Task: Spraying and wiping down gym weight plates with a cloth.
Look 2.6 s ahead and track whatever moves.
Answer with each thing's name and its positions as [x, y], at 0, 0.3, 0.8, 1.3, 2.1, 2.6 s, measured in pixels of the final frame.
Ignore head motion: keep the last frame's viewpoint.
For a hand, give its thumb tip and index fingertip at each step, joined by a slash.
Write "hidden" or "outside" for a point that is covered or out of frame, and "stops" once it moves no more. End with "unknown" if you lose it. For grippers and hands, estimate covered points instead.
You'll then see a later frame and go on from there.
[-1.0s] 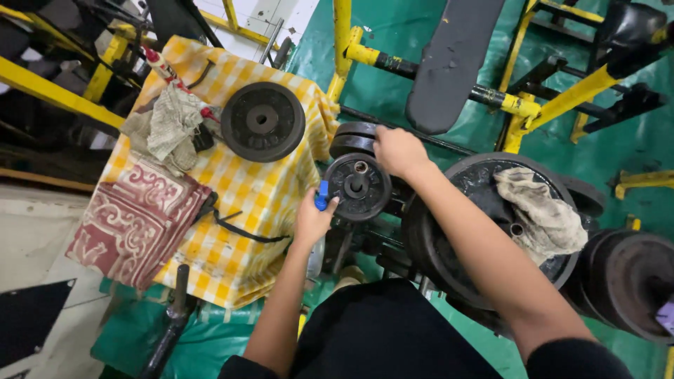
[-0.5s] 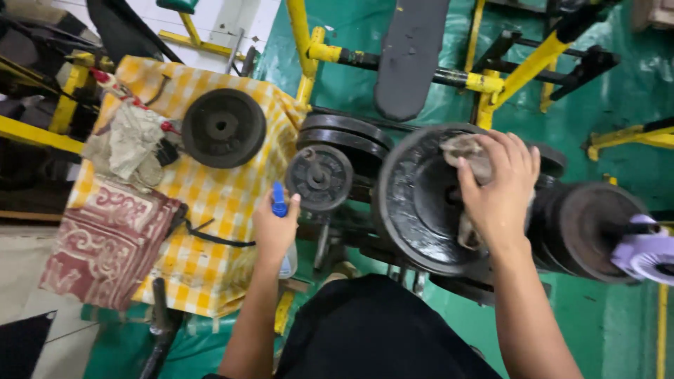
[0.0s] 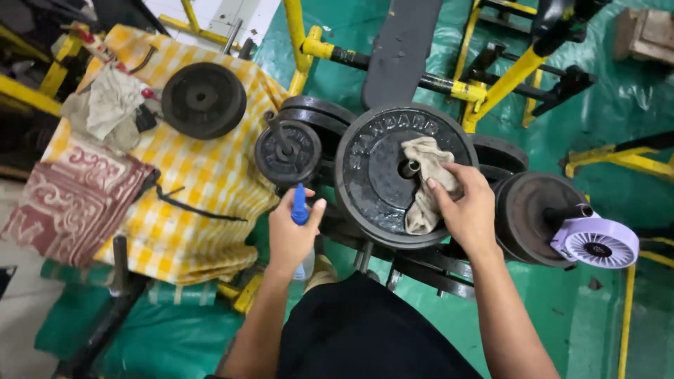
clear spray bottle with blue nozzle: [301, 221] [318, 239] [321, 232] [300, 243] [298, 212] [289, 199]
beige cleaning cloth: [428, 183] [436, 185] [387, 212] [401, 223] [374, 238] [398, 237]
left hand: [323, 202]/[313, 196] [346, 221]/[338, 214] [356, 244]/[346, 211] [334, 239]/[330, 233] [338, 221]/[330, 205] [327, 199]/[328, 179]
right hand: [432, 183]/[445, 167] [441, 176]/[452, 170] [401, 203]/[399, 206] [436, 194]/[428, 202] [406, 227]/[404, 221] [474, 246]/[488, 244]

